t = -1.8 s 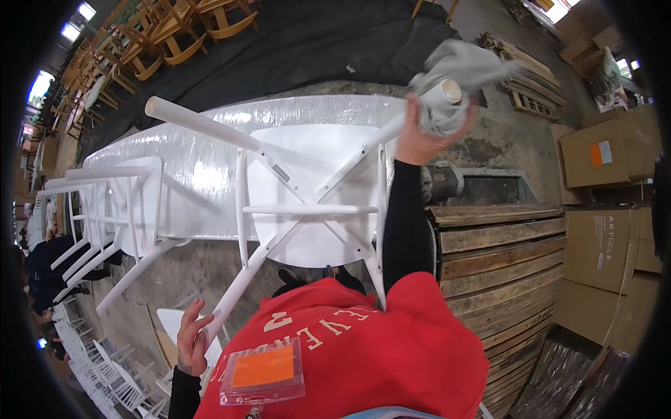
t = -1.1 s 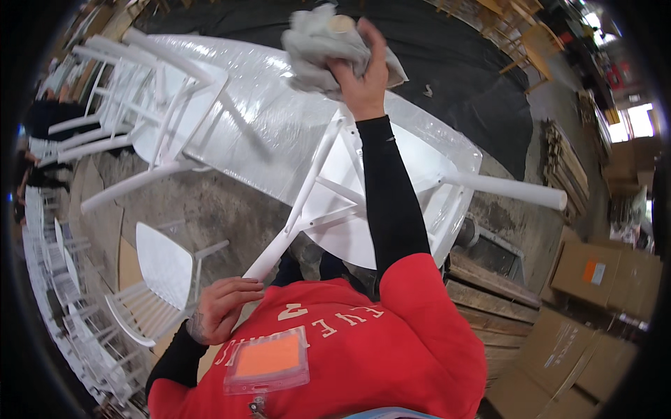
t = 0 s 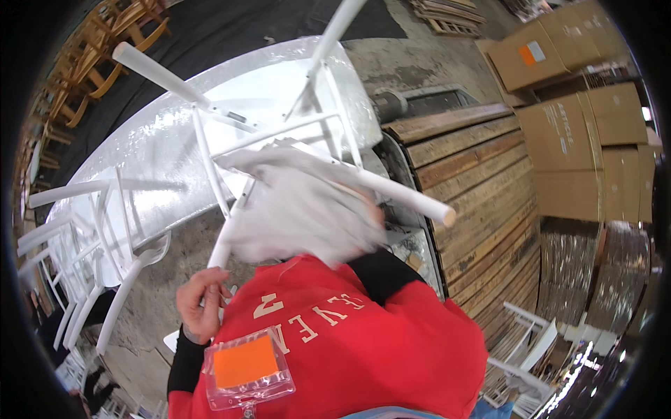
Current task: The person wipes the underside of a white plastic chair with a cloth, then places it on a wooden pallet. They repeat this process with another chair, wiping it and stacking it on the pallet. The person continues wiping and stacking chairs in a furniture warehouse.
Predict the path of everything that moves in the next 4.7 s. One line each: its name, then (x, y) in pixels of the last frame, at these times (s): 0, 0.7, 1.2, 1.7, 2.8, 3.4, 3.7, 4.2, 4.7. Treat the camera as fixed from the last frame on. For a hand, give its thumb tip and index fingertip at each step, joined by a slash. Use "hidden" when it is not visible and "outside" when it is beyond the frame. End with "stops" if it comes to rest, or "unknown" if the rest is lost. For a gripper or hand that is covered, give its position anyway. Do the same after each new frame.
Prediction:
white spindle-back chair: (278, 126) (285, 155) (248, 154) (220, 135) (188, 167) (217, 143) (244, 129) (256, 120) (259, 119)
grey wiping cloth: (302, 207) (336, 187) (323, 203) (215, 152) (199, 143) (313, 127) (313, 80) (343, 90) (333, 89)
left hand: (210, 282)/(222, 276) (211, 271)/(225, 265) (218, 279)/(229, 271) (215, 283)/(219, 270) (209, 275)/(207, 261) (221, 282)/(222, 270) (210, 286)/(215, 277) (205, 285)/(211, 279) (203, 289)/(207, 278)
right hand: (313, 208)/(305, 183) (363, 168)/(370, 162) (331, 194)/(336, 179) (220, 157)/(204, 147) (210, 163)/(204, 155) (336, 124)/(318, 125) (328, 97)/(319, 80) (355, 99)/(352, 80) (350, 103)/(346, 86)

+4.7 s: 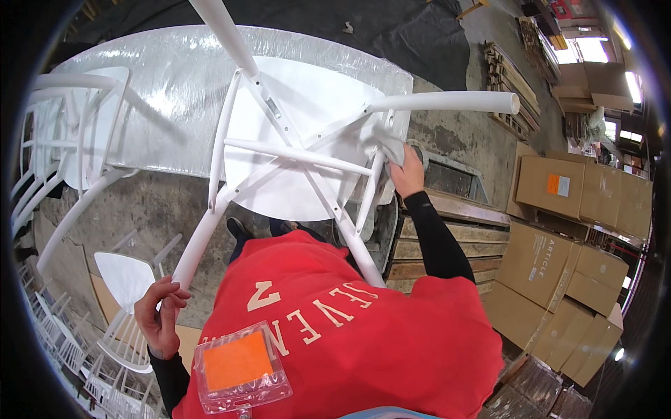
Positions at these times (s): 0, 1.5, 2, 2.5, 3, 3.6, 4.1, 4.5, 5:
white spindle-back chair: (301, 145) (288, 150) (245, 161) (241, 147) (228, 168) (255, 210) (275, 219) (253, 207) (251, 224)
grey wiping cloth: (383, 137) (330, 120) (297, 121) (313, 120) (307, 119) (306, 120) (324, 204) (264, 177) (165, 174)
left hand: (168, 298)/(174, 284) (167, 300)/(173, 288) (178, 306)/(185, 295) (180, 309)/(186, 295) (184, 308)/(190, 298) (180, 303)/(192, 299) (184, 297)/(194, 290) (188, 297)/(192, 287) (189, 299)/(135, 229)
right hand: (388, 162)/(396, 143) (338, 130)/(339, 82) (313, 146)/(300, 142) (326, 134)/(326, 121) (286, 159)/(287, 142) (287, 156)/(299, 142) (306, 222)/(313, 209) (246, 224)/(244, 209) (162, 248)/(143, 211)

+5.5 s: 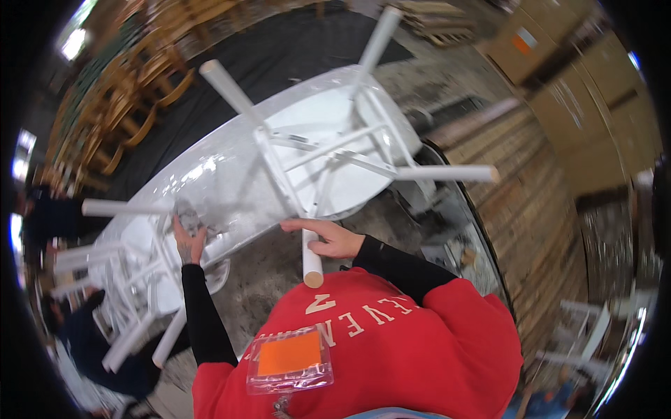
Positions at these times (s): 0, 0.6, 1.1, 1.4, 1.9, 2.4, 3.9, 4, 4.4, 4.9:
white spindle-back chair: (330, 152) (356, 161) (352, 153) (364, 129) (371, 109) (396, 87) (564, 175) (563, 173) (568, 181) (578, 171)
left hand: (203, 227)/(174, 209) (307, 249)/(290, 221) (338, 228)/(301, 207) (296, 225)/(279, 231) (271, 221)/(288, 219) (245, 186)/(254, 191) (627, 176)/(632, 166) (627, 173)/(632, 163) (624, 168)/(633, 161) (389, 258)/(380, 257)
right hand: (314, 244)/(283, 222) (282, 265)/(286, 249) (367, 72)/(370, 89) outside/(441, 3) outside (463, 29)/(469, 31) (554, 242)/(557, 236) (553, 238)/(556, 233) (550, 233)/(547, 223) (507, 205)/(501, 213)

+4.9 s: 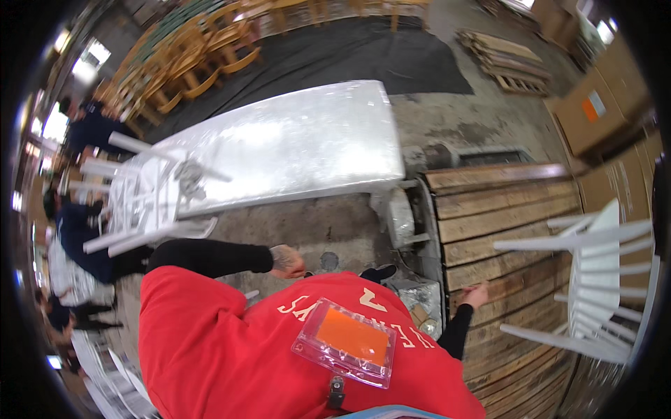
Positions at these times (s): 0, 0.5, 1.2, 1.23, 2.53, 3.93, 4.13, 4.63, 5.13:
white spindle-back chair: (171, 310) (171, 310) (171, 310) (171, 310) (178, 349) (203, 384) (194, 389) (196, 391) (214, 269)
left hand: (300, 276)/(294, 271) (245, 319)/(243, 321) (248, 333)/(253, 338) (241, 341)/(245, 345) (213, 400)/(214, 394) (132, 418)/(124, 403) outside/(120, 406) (170, 388)/(172, 380) (207, 291)/(222, 288)
right hand: (487, 280)/(476, 285) (307, 253)/(305, 249) (309, 216)/(315, 215) (303, 219)/(311, 218) (266, 334)/(271, 333) (280, 344)/(264, 328) (259, 350)/(234, 341) (153, 388)/(152, 357) (131, 283)/(131, 254)

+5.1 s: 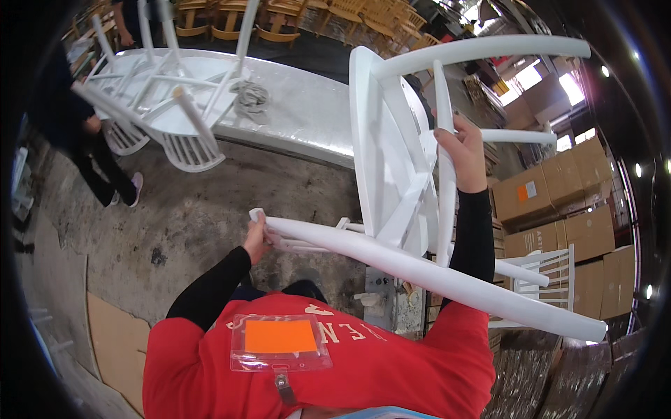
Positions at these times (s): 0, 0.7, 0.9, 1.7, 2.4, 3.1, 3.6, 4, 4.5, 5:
grey wiping cloth: (251, 101) (251, 101) (251, 101) (251, 101) (255, 91) (389, 120) (378, 131) (346, 101) (339, 105) (388, 45)
white spindle-back chair: (390, 173) (387, 135) (379, 132) (374, 130) (376, 136) (392, 116) (388, 124) (390, 120) (372, 125) (383, 120)
left hand: (259, 211)/(263, 217) (309, 151)/(297, 173) (313, 157)/(307, 171) (349, 152)/(355, 161) (257, 110)/(262, 93) (383, 139)/(379, 130) (370, 138)/(367, 133) (377, 139)/(374, 135) (378, 149)/(372, 147) (369, 145)/(365, 141)
right hand: (437, 132)/(432, 114) (391, 103)/(394, 104) (379, 101)/(384, 103) (341, 114)/(352, 113) (372, 179)/(370, 176) (370, 122)/(381, 113) (376, 138)/(370, 124) (333, 118)/(332, 108) (335, 103)/(331, 97) (382, 49)/(387, 47)

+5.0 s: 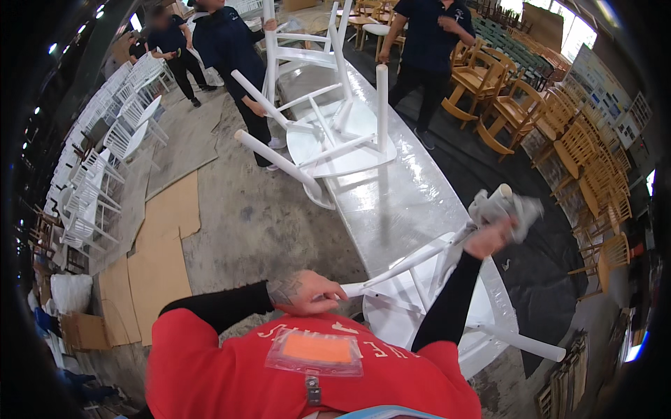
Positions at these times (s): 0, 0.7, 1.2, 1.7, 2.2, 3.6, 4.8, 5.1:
grey wiping cloth: (505, 213) (493, 215) (461, 182) (464, 269) (536, 347) (407, 383) (390, 403) (385, 383)
white spindle-back chair: (425, 304) (425, 306) (422, 306) (427, 315) (425, 316) (426, 301) (428, 314) (418, 320)
left hand: (328, 310)/(336, 303) (305, 312)/(317, 310) (293, 313)/(306, 314) (297, 313)/(306, 308) (276, 313)/(281, 305) (347, 294)/(352, 293) (340, 281)/(343, 280) (352, 272)/(356, 274)
right hand: (495, 215)/(508, 215) (483, 215)/(502, 215) (455, 195)/(481, 180) (460, 271)/(471, 264) (522, 341)/(540, 347) (401, 390)/(402, 385) (396, 412)/(385, 407) (407, 391)/(411, 387)

